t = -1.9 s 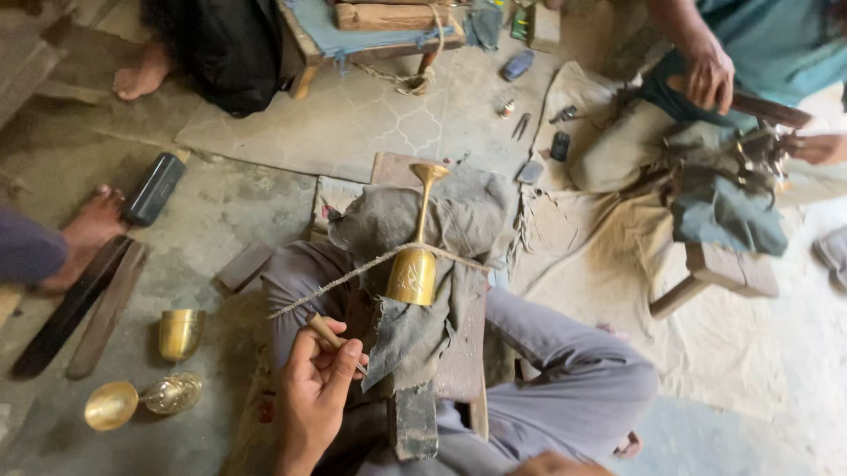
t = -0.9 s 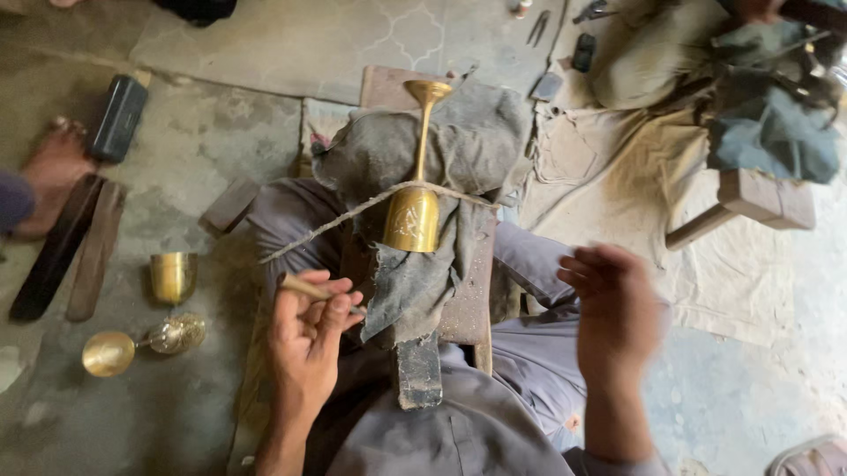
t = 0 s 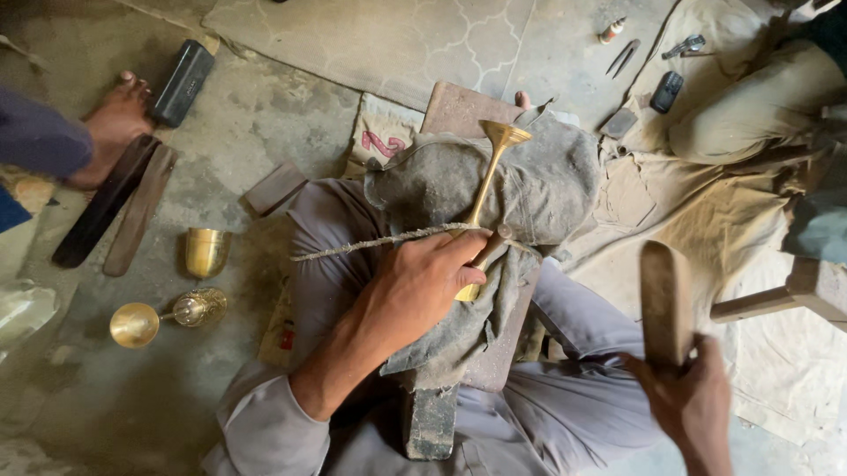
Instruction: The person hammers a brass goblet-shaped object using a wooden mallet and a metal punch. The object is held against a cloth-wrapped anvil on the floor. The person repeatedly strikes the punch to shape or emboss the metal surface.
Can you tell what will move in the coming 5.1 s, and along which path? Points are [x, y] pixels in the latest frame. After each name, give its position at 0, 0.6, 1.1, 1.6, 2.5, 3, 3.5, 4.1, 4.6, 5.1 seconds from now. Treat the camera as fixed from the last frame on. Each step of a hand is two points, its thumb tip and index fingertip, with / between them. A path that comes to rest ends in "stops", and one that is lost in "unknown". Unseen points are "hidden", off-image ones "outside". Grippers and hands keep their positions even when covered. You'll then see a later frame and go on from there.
metal punch: [488, 251] [486, 261] [490, 255] [472, 246] [469, 231] [468, 238] [467, 229] [468, 236] [468, 225] [458, 222]
flat wooden mallet stick: [666, 324] [628, 264] [670, 236] [651, 267] [650, 186] [634, 221] [589, 192] [581, 223] [591, 150] [549, 156]
left hand: [487, 278]/[487, 244] [479, 281]/[491, 246] [481, 284]/[490, 246] [476, 266]/[473, 239] [478, 258]/[469, 233] [477, 257]/[458, 239] [478, 254]/[460, 234] [474, 257]/[453, 240] [471, 252]/[460, 232] [468, 246]/[458, 228]
right hand: [628, 358]/[671, 338] [647, 275]/[655, 227] [642, 272]/[657, 220] [662, 288]/[658, 231] [626, 235]/[653, 177] [651, 230]/[639, 175] [612, 230]/[596, 172] [609, 234]/[589, 189] [570, 221]/[600, 190] [561, 202]/[561, 178]

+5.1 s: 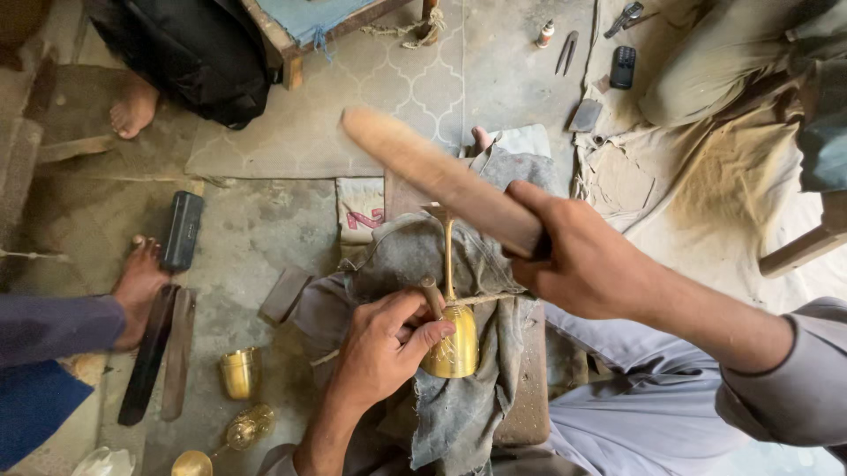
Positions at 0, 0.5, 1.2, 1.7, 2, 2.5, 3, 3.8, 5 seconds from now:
flat wooden mallet stick: [496, 216] [490, 252] [472, 229] [465, 238] [482, 227] [461, 218] [488, 253] [499, 259] [487, 243]
right hand: [523, 254]/[515, 232] [524, 256]/[512, 228] [510, 242]/[488, 206] [504, 234]/[479, 205] [515, 225]/[495, 215] [516, 239]/[493, 215] [519, 241]/[498, 232] [546, 271]/[524, 245] [513, 252]/[500, 215]

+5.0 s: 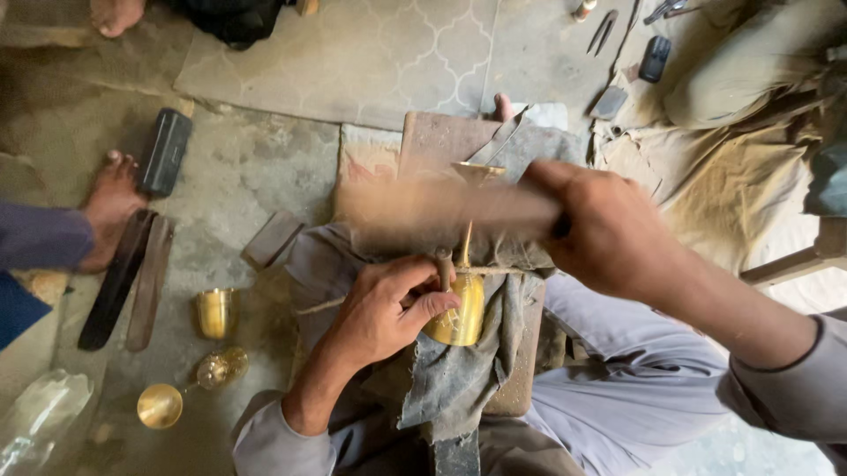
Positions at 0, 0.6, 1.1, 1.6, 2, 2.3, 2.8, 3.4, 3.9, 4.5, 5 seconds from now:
metal punch: [445, 272] [442, 275] [442, 284] [439, 282] [436, 281] [436, 279] [439, 286] [443, 282] [444, 271] [438, 282] [426, 282]
flat wooden mallet stick: [510, 214] [500, 218] [518, 229] [518, 224] [530, 232] [515, 222] [532, 232] [515, 216] [543, 224] [556, 243] [537, 185]
left hand: [457, 299]/[448, 277] [455, 304]/[448, 284] [450, 306]/[452, 278] [451, 306]/[443, 287] [451, 309]/[441, 293] [450, 311]/[442, 295] [447, 313]/[446, 291] [452, 313]/[447, 295] [452, 302]/[450, 280] [448, 308]/[440, 289] [444, 308]/[433, 294]
right hand: [536, 227]/[529, 186] [527, 223]/[518, 182] [544, 227]/[531, 196] [538, 228]/[536, 209] [557, 235]/[551, 218] [554, 238]/[547, 213] [561, 237]/[553, 208] [541, 244]/[545, 219] [554, 223]/[575, 193] [580, 237]/[576, 227] [545, 282]/[557, 204]

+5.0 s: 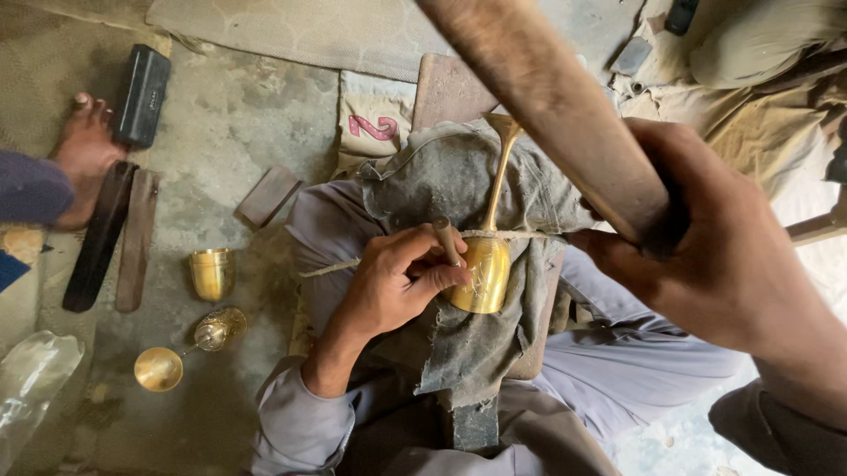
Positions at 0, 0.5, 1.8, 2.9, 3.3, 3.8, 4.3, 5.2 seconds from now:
metal punch: [449, 246] [452, 245] [445, 248] [423, 245] [471, 248] [466, 249] [467, 251] [475, 262]
flat wooden mallet stick: [589, 139] [533, 170] [546, 184] [684, 330] [659, 197] [545, 174] [529, 188] [555, 229]
left hand: [469, 274]/[456, 258] [470, 274]/[457, 257] [463, 272]/[455, 257] [447, 270]/[436, 241] [487, 278]/[471, 251] [485, 280]/[466, 255] [483, 282]/[468, 258] [487, 286]/[464, 269]
right hand: [591, 248]/[610, 161] [572, 183]/[554, 136] [558, 183]/[552, 158] [645, 343]/[651, 346] [613, 283]/[647, 241] [592, 213]/[610, 169] [570, 225]/[581, 181] [601, 254]/[605, 233]

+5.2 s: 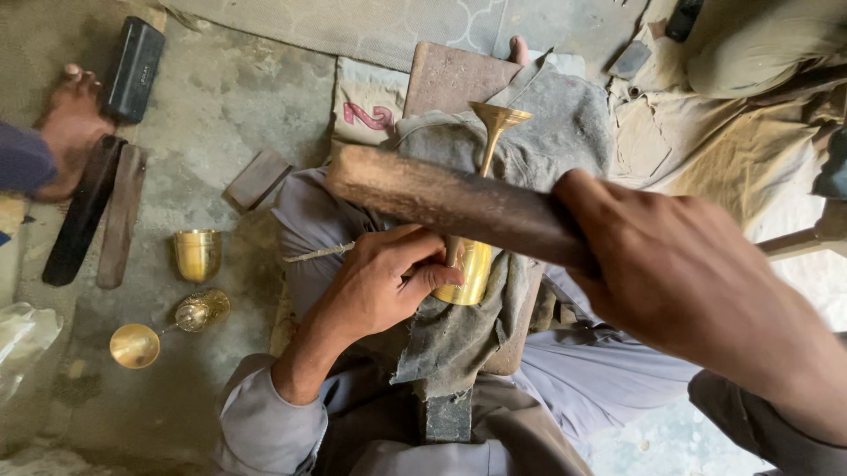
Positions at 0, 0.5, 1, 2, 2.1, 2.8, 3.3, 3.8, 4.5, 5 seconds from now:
metal punch: [454, 253] [458, 246] [460, 252] [461, 247] [454, 249] [497, 252] [499, 250] [505, 247] [409, 274] hidden
flat wooden mallet stick: [536, 225] [524, 216] [543, 227] [568, 228] [571, 232] [737, 223] [646, 272] [694, 247] [638, 260] [628, 277]
left hand: [464, 278]/[443, 260] [461, 280]/[451, 256] [463, 277]/[446, 254] [471, 277]/[449, 256] [465, 272]/[452, 253] [488, 279]/[503, 236] [484, 278]/[498, 241] [486, 279]/[502, 242] [449, 275]/[427, 278] [451, 289]/[435, 297]
right hand: [579, 251]/[585, 232] [566, 245]/[580, 222] [571, 257]/[582, 228] [610, 242]/[616, 225] [610, 260]/[611, 226] [656, 301]/[722, 263] [678, 305]/[687, 244] [664, 303]/[703, 252] [672, 234]/[640, 190] [488, 243]/[490, 216]

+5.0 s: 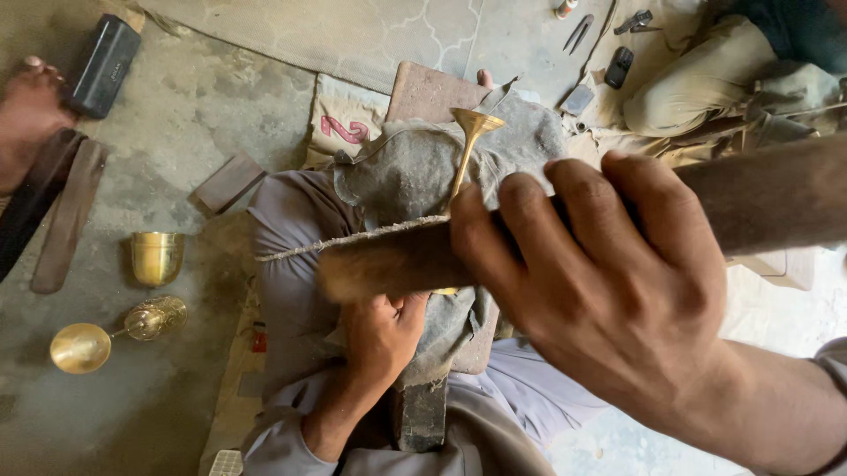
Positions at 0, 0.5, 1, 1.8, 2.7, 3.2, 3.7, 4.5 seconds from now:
metal punch: hidden hidden hidden hidden hidden hidden [417, 223] [409, 260]
flat wooden mallet stick: [596, 227] [594, 283] [589, 270] [645, 232] [668, 234] [643, 258] [618, 263] [604, 228]
left hand: [426, 288]/[409, 297] [421, 284]/[407, 274] [421, 284]/[410, 274] [394, 281]/[382, 270] [363, 295]/[348, 282] [358, 284]/[340, 268] [441, 245]/[428, 221] [443, 248]/[420, 245]
right hand: [480, 206]/[484, 180] [482, 275]/[474, 235] [503, 250]/[492, 233] [538, 250]/[558, 235] [570, 208]/[567, 217] [574, 235]/[599, 216] [611, 300]/[636, 253] [637, 221]/[600, 175]

